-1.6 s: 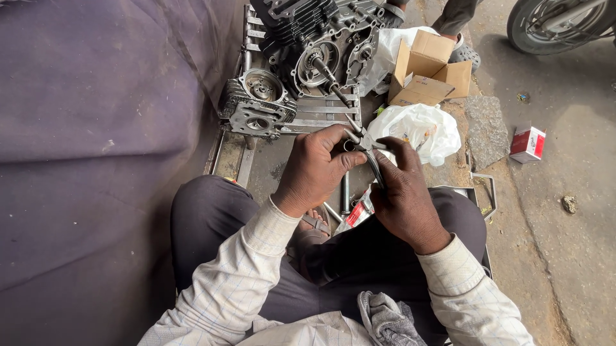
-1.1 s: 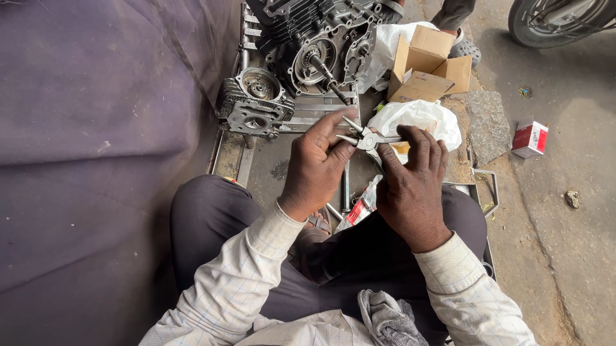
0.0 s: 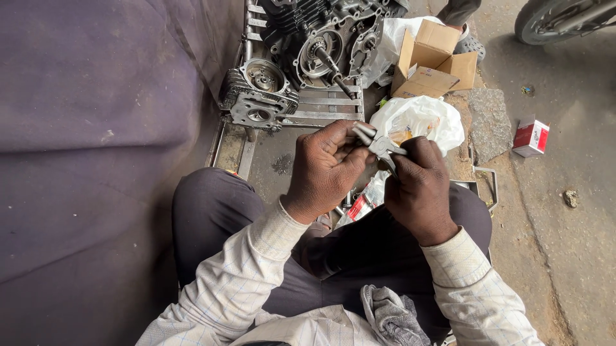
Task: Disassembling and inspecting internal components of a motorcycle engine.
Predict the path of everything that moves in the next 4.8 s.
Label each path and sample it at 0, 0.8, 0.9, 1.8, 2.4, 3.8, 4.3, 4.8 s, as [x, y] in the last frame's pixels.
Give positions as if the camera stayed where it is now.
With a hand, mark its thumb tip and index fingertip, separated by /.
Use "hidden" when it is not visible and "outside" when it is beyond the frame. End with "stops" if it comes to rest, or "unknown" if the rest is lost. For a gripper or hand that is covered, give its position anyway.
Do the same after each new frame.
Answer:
round-nose metal pliers: [384, 148] [371, 142] [372, 142] [389, 144] [384, 146] [377, 149] [383, 145] [358, 162]
left hand: [366, 149]/[375, 134] [342, 127]/[373, 135] [342, 125]/[373, 137] [363, 136]/[373, 131] [362, 135]/[370, 131] [365, 143]/[373, 146] [373, 151]/[374, 137] [347, 166]/[357, 147]
right hand: [395, 175]/[388, 158] [371, 178]/[379, 166] [374, 181]/[380, 168] [398, 179]/[397, 152] [388, 197]/[371, 179] [391, 192]/[372, 179] [388, 188]/[379, 180] [372, 201]/[364, 189]

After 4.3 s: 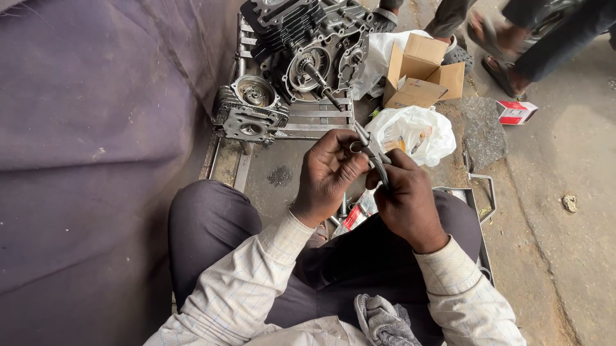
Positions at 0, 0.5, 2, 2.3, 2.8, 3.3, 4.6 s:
round-nose metal pliers: [373, 152] [350, 170] [368, 152] [366, 150] [365, 154] [366, 152] [377, 149]
small metal ring: [356, 147] hidden [356, 145] [351, 138] [347, 138] [357, 145] [358, 148]
left hand: [362, 158]/[363, 145] [338, 174]/[347, 155] [351, 147]/[346, 144] [355, 145]/[347, 141] [346, 140]/[345, 152] [358, 146]/[352, 147] [354, 147]/[357, 162]
right hand: [381, 194]/[371, 187] [365, 207]/[357, 195] [381, 195]/[361, 151] [373, 195]/[370, 190] [377, 197]/[375, 195] [378, 202]/[377, 200] [402, 172]/[402, 167]

